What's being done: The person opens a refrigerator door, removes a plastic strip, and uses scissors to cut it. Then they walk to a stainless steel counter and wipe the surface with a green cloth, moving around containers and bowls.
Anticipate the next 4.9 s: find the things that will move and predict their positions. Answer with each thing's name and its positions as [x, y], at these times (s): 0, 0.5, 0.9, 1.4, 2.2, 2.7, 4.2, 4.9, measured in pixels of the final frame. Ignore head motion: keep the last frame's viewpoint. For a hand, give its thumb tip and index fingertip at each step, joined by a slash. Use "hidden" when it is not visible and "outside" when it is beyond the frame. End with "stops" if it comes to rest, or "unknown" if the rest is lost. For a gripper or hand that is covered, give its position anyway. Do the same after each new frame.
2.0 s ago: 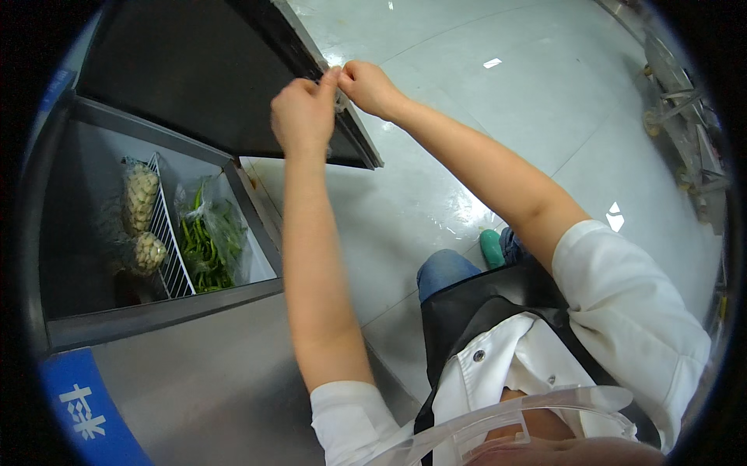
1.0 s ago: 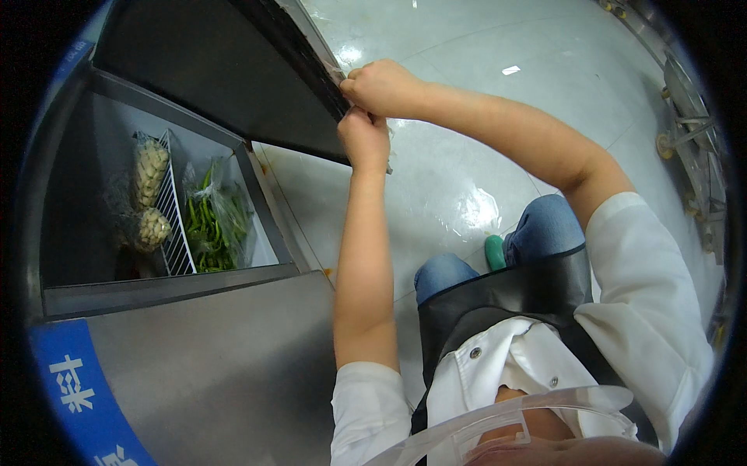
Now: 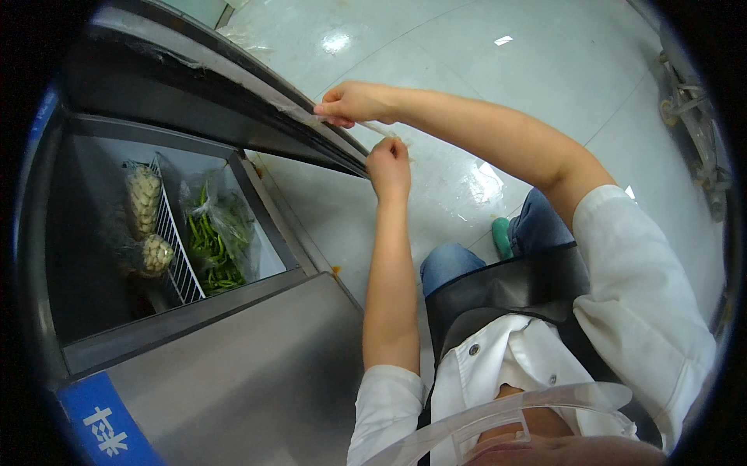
stainless steel refrigerator door: [222, 99] [198, 124] [173, 166] [169, 180] [189, 195] [176, 203] [211, 210] [224, 186]
clear plastic strip: [373, 128] [320, 156] [302, 185] [296, 196] [362, 251] [328, 271] [307, 259] [267, 241]
left hand: [398, 142]/[397, 150] [304, 142]/[328, 135] [295, 177]/[311, 166] [294, 189]/[314, 182] [338, 234]/[351, 244] [291, 243]/[290, 248] [277, 228]/[278, 237] [247, 180]/[225, 197]
right hand: [312, 113]/[328, 126] [320, 150]/[331, 151] [288, 181]/[303, 171] [289, 177]/[297, 180] [353, 217]/[358, 222] [278, 221]/[296, 231] [283, 223]/[283, 218] [285, 199]/[277, 194]

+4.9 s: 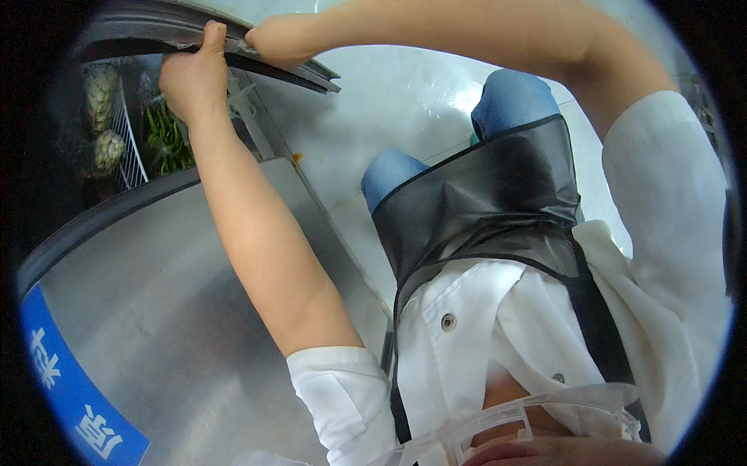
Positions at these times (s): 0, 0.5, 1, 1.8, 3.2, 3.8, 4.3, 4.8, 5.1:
stainless steel refrigerator door: [193, 35] [193, 24] [199, 13] [171, 2] [128, 21] outside outside [182, 6] [155, 23]
left hand: [224, 25]/[192, 54] [235, 20]/[216, 35] [246, 10]/[225, 20] [252, 10]/[212, 25] outside/[141, 26] outside outside outside outside/[155, 18]
right hand: [268, 55]/[259, 52] [261, 59]/[278, 50] [284, 51]/[287, 49] [289, 40]/[289, 28] [285, 61]/[298, 50] [296, 27]/[302, 24] [290, 34]/[296, 10] [285, 24]/[283, 19] [268, 54]/[262, 51]

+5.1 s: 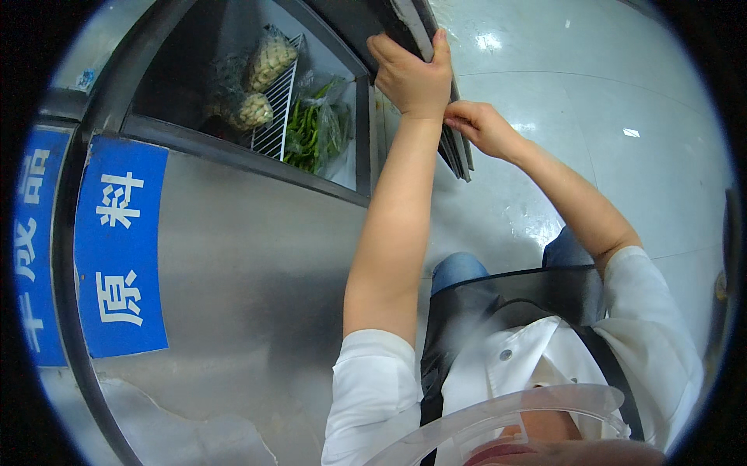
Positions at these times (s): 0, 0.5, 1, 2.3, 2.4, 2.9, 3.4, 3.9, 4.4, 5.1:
stainless steel refrigerator door: [391, 41] [369, 28] [345, 49] hidden hidden hidden hidden hidden hidden hidden
left hand: [450, 35]/[391, 36] [407, 55]/[365, 56] [403, 139]/[420, 156] unknown
right hand: [449, 122]/[444, 117] [454, 147]/[439, 135] [484, 173]/[472, 154] unknown

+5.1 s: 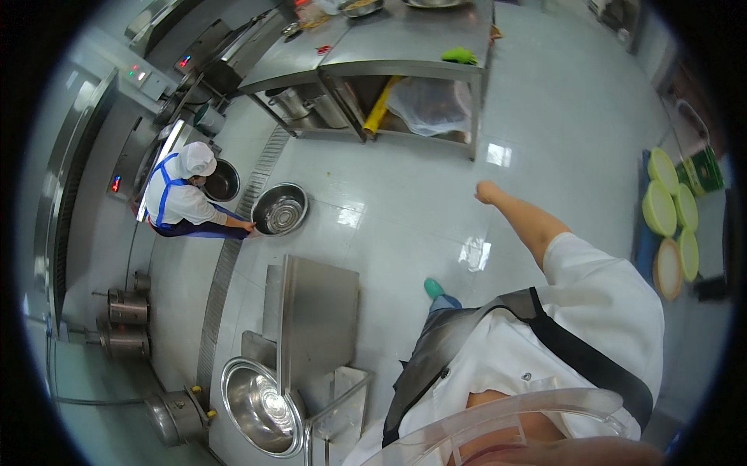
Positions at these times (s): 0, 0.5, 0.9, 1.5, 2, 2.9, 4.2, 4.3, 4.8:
red-handled scissors: [323, 49] [323, 49] [323, 49] [327, 55] [329, 60] [372, 207] outside outside outside
left hand: [380, 385]/[387, 387] [353, 278]/[356, 279] [386, 286]/[391, 288] [449, 269]/[456, 268] [485, 245]/[492, 249] [557, 304]/[556, 304] outside outside outside
right hand: [476, 195]/[483, 195] [382, 88]/[382, 82] [343, 68]/[346, 66] [330, 60]/[334, 59] [331, 64]/[337, 64] [372, 213]/[375, 206] outside outside outside

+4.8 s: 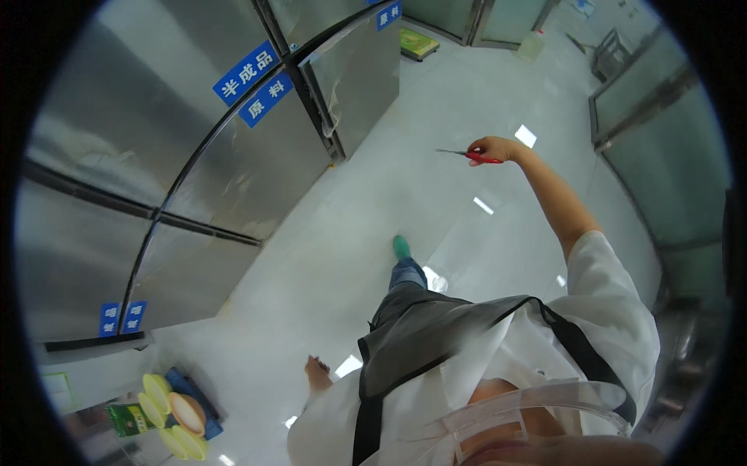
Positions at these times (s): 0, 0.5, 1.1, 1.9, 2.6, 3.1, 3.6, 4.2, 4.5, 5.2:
red-handled scissors: [473, 155] [395, 56] [359, 55] [358, 63] [360, 66] [356, 68] [361, 73] [361, 75] [361, 76] [363, 69]
long ragged plastic film strip: [334, 114] [334, 114] [338, 114] [353, 109] [353, 100] [358, 102] [363, 100] [365, 101] stops
left hand: [307, 354]/[317, 356] [348, 114]/[357, 113] [334, 105]/[339, 105] [351, 103]/[354, 104] [350, 97]/[353, 96] [355, 97]/[358, 96] [360, 98]/[362, 96] [362, 98]/[365, 96] [361, 99]/[364, 97] [367, 100]/[369, 98]
right hand: [470, 166]/[469, 152] [401, 70]/[403, 71] [369, 71]/[368, 75] [373, 74]/[376, 76] [374, 76]/[373, 77] [370, 78]/[375, 77] [374, 82]/[379, 78] [375, 84]/[378, 81] [376, 88]/[376, 82] [378, 78]/[384, 67]

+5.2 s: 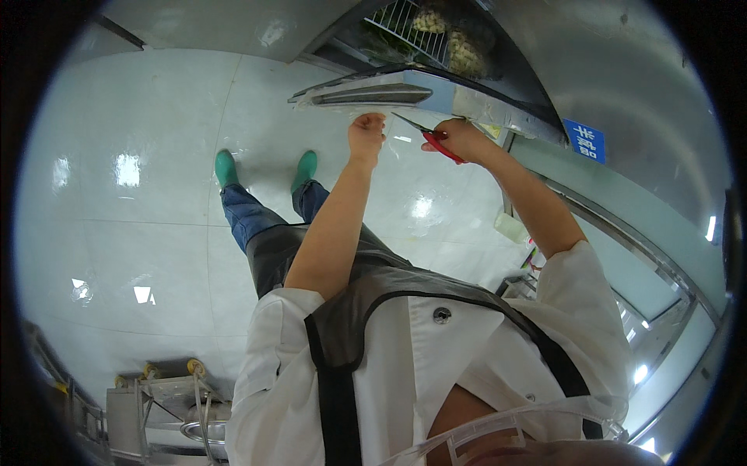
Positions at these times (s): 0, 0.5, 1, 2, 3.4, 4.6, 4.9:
stainless steel refrigerator door: [426, 99] [422, 93] [418, 90] [406, 78] [395, 96] [392, 101] [391, 91]
red-handled scissors: [428, 135] [425, 130] [396, 124] [415, 117] [401, 130] [386, 126] [353, 113]
long ragged plastic film strip: [381, 113] [382, 111] [376, 109] [365, 99] [346, 122] [347, 130] [303, 152]
left hand: [380, 117]/[384, 119] [384, 113]/[386, 115] [380, 115]/[383, 115] [365, 97]/[368, 100] [340, 127]/[344, 125] [342, 132]/[346, 132] [304, 154]/[303, 157]
right hand: [418, 148]/[443, 145] [413, 143]/[435, 143] [382, 137]/[404, 128] [399, 126]/[424, 130] [399, 126]/[395, 134] [375, 128]/[392, 140] [336, 123]/[359, 131]

